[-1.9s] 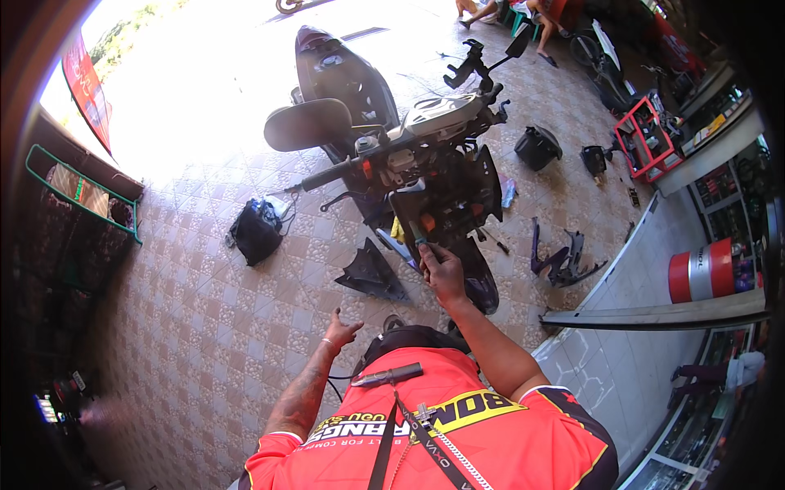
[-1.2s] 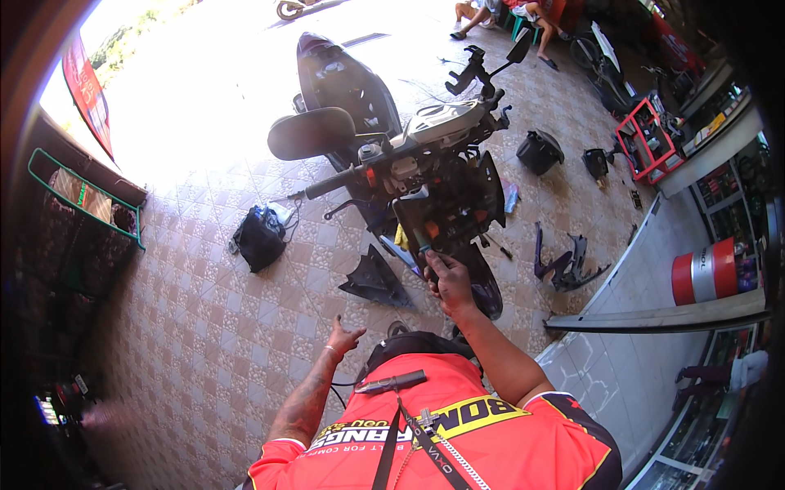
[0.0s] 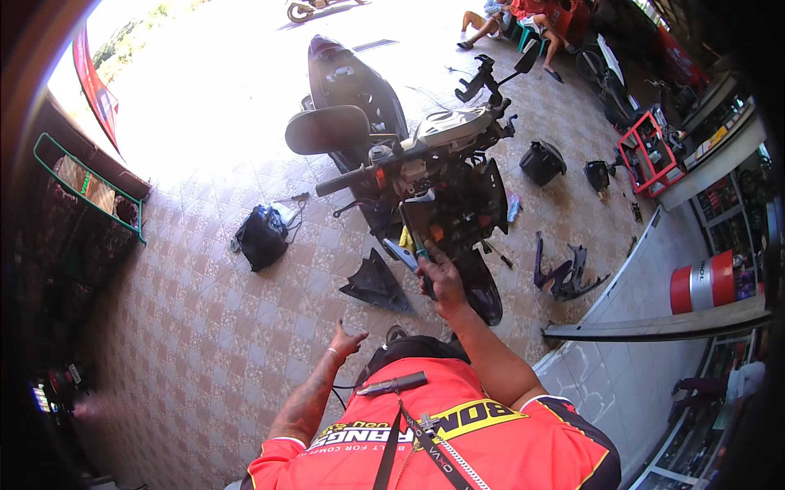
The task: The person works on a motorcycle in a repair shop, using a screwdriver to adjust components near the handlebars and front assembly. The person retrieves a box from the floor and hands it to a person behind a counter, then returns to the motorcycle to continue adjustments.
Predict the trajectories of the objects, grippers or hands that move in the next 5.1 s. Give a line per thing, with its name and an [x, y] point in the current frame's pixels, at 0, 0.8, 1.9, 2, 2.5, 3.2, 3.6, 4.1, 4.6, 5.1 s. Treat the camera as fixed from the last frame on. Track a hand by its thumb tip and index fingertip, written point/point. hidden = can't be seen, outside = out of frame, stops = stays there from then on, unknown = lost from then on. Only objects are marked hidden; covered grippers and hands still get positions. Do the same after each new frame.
teal-handled screwdriver: [421, 251] [420, 261] [452, 338] [463, 331] [513, 293] [512, 269] [520, 273] [520, 287] [533, 306] [546, 326]
red plastic parts package: [513, 208] [513, 208] [513, 208] [513, 208] [513, 208] [513, 208] [513, 208] [513, 208] [528, 214] [594, 258]
left hand: [367, 334]/[338, 321] [373, 339]/[343, 324] [468, 333]/[459, 312] [484, 329]/[480, 309] [508, 303]/[510, 296] [519, 272]/[516, 269] [529, 276]/[524, 278] [527, 286]/[520, 292] [521, 284]/[515, 287] [517, 304]/[514, 304]
right hand: [426, 257]/[425, 244] [410, 260]/[416, 253] [461, 337]/[460, 331] [472, 328]/[470, 320] [518, 305]/[523, 291] [541, 246]/[542, 246] [514, 222]/[516, 226] [508, 216]/[505, 220] [528, 234]/[525, 234] [588, 296]/[585, 289]

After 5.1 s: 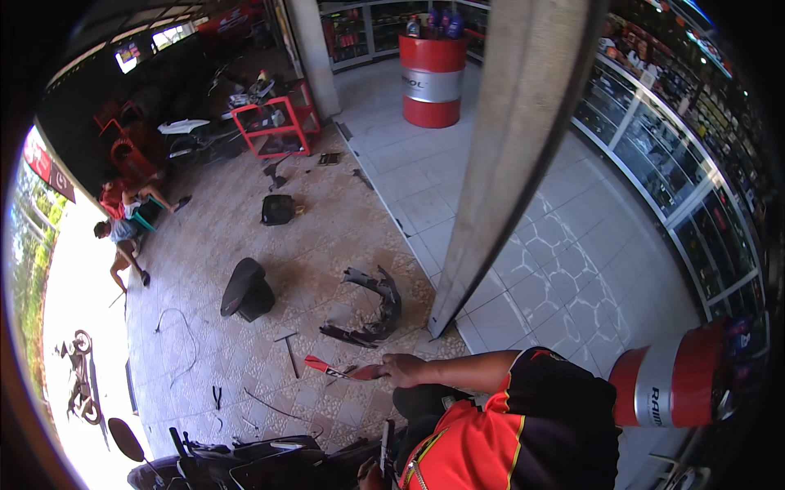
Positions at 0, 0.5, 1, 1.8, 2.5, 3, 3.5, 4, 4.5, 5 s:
teal-handled screwdriver: [411, 428] [435, 416] [536, 300] [576, 210] [604, 157] [598, 141] [606, 127] [609, 127] [616, 125] [625, 135]
red plastic parts package: [337, 369] [501, 327] [643, 247] [667, 145] [657, 105] [665, 102] [673, 106] [673, 83] [664, 93] [668, 75]
left hand: [380, 458]/[380, 454] [440, 408]/[438, 405] [540, 308]/[538, 303] [582, 220]/[580, 221] [610, 160]/[607, 163] [604, 144]/[602, 147] [611, 130]/[608, 132] [614, 128]/[612, 132] [620, 127]/[618, 128] [630, 136]/[626, 139]
right hand: [385, 381]/[376, 377] [522, 327]/[514, 327] [634, 261]/[628, 257] [677, 194]/[675, 195] [663, 131]/[661, 129] [680, 123]/[681, 123] [687, 98]/[687, 99] [687, 89]/[688, 88] [668, 108]/[668, 107] [653, 110]/[652, 109]

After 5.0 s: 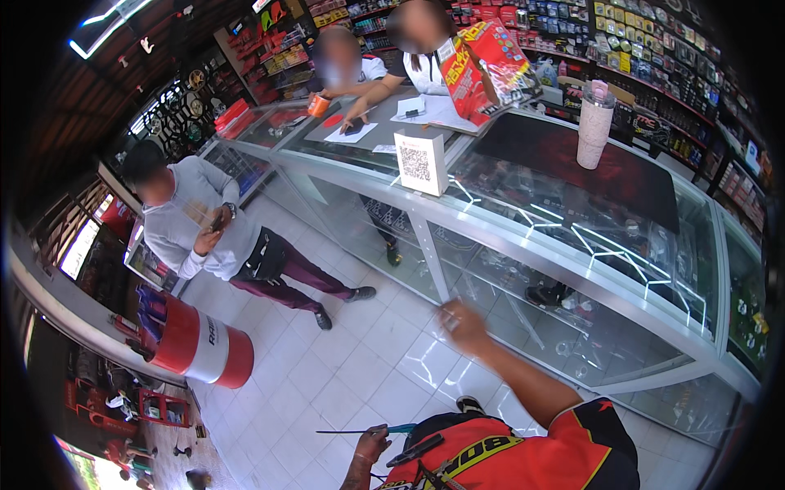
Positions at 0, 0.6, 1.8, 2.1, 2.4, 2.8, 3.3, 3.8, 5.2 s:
teal-handled screwdriver: [374, 430] [374, 465] [380, 475] outside outside hidden hidden hidden hidden
left hand: [385, 430]/[387, 426] [392, 472]/[389, 464] outside outside outside outside unknown
right hand: [440, 325]/[440, 316] [395, 470]/[394, 462] [381, 477]/[392, 477] outside outside unknown

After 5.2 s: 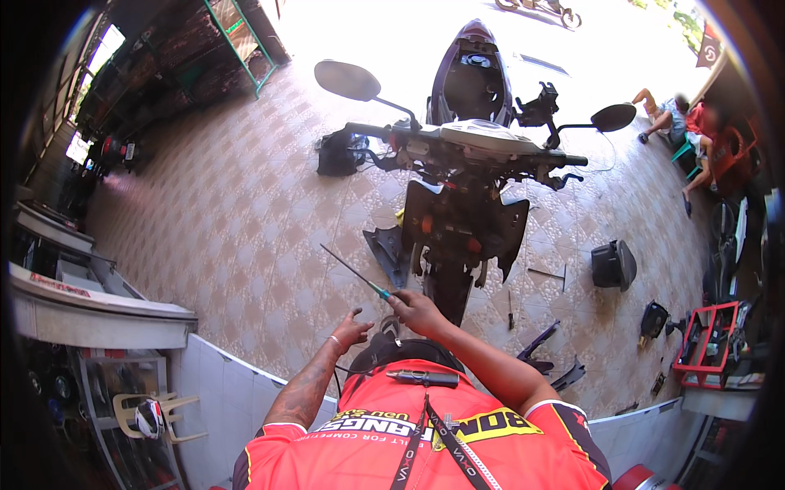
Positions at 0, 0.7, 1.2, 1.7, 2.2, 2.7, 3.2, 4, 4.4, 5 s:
teal-handled screwdriver: [375, 288] [408, 252] [422, 216] [418, 222] [421, 228] [419, 227] [398, 232] [307, 196] [310, 216] [319, 220]
left hand: [373, 324]/[362, 311] [344, 294]/[340, 284] [338, 274]/[329, 263] [346, 253]/[340, 240] [327, 244]/[326, 232] [323, 243]/[319, 231] [326, 247]/[322, 235] [307, 209]/[320, 209] [313, 215]/[321, 222] [324, 223]/[330, 230]
right hand: [390, 301]/[392, 299] [409, 265]/[411, 261] [423, 224]/[421, 219] [416, 229]/[419, 224] [416, 234]/[425, 230] [414, 234]/[422, 230] [391, 237]/[400, 230] [303, 212]/[315, 193] [364, 137]/[360, 114] [379, 138]/[381, 135]

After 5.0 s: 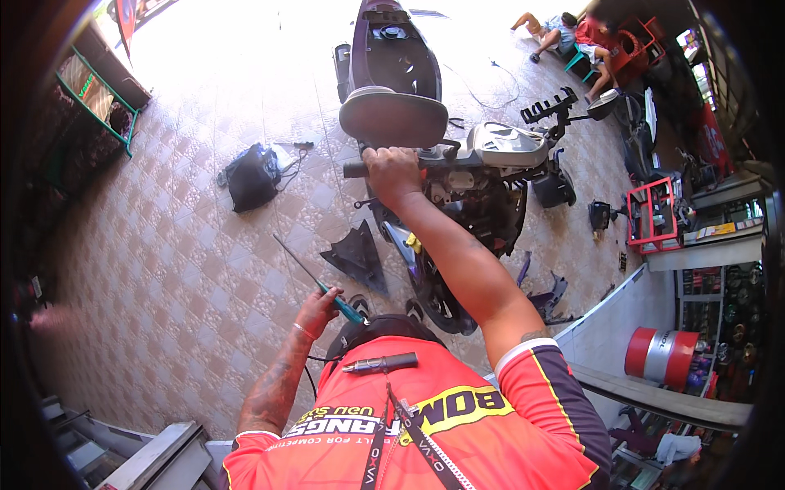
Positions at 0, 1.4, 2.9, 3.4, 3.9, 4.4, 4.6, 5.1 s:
teal-handled screwdriver: [323, 288] [331, 290] [549, 186] [508, 131] [512, 143] [493, 155] [486, 145] [470, 110]
left hand: [333, 289]/[340, 291] [343, 292]/[348, 293] [404, 252]/[392, 233] [393, 227]/[368, 208] [394, 221]/[370, 205] [393, 219]/[373, 204] stops
right hand: [373, 168]/[374, 164] [350, 176]/[350, 164] [578, 178]/[566, 156] [516, 115]/[521, 96] [523, 136]/[535, 114] [481, 159]/[530, 144] [479, 139]/[533, 108] [463, 82]/[491, 55]

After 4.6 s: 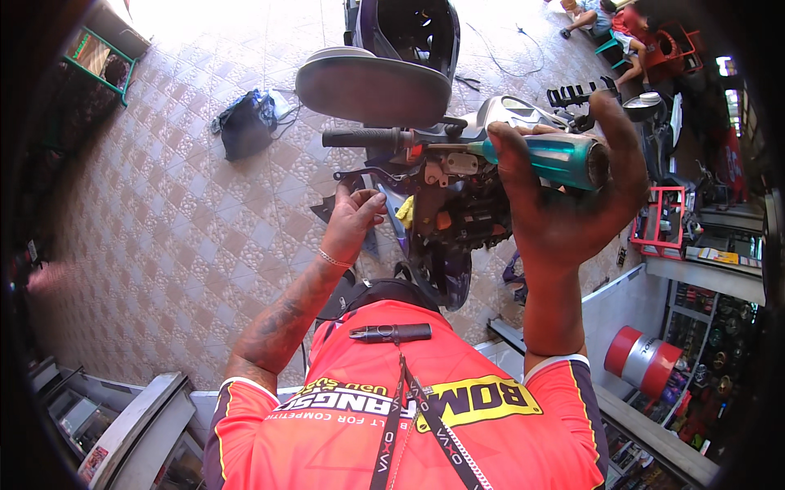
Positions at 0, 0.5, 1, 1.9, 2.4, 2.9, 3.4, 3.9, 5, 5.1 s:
teal-handled screwdriver: [503, 152] [488, 96] [490, 81] [500, 94] [501, 88] [473, 76] [447, 70] [456, 77] hidden hidden
left hand: [379, 196]/[362, 175] [379, 192]/[365, 176] [379, 187]/[364, 172] [381, 184]/[370, 170] [382, 180]/[374, 172] [383, 171]/[376, 166] [379, 164]/[374, 158] [381, 161]/[374, 157] [383, 168]/[384, 166] [383, 168]/[384, 166]
right hand: [494, 140]/[583, 115] [484, 52]/[534, 20] [475, 49]/[513, 6] [486, 80]/[530, 14] [563, 26]/[514, 35] [537, 47]/[498, 71] outside/[477, 20] [535, 19]/[506, 29] [459, 318]/[470, 321] [459, 324]/[470, 328]

